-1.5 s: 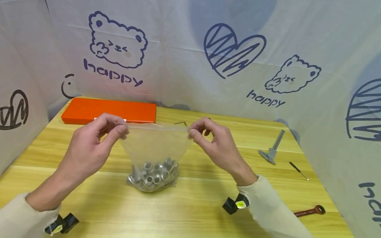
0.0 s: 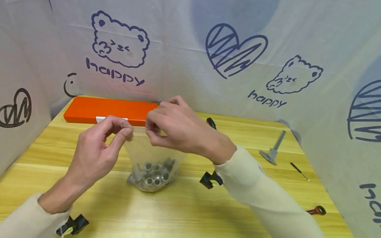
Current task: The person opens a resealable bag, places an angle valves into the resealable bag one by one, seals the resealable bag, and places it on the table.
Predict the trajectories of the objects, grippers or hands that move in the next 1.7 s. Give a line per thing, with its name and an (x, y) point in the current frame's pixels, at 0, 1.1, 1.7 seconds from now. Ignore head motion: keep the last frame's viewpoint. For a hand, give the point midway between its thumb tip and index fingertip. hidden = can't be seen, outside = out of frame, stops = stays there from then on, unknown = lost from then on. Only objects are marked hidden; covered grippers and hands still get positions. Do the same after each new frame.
right hand: (156, 132) (196, 134) unknown

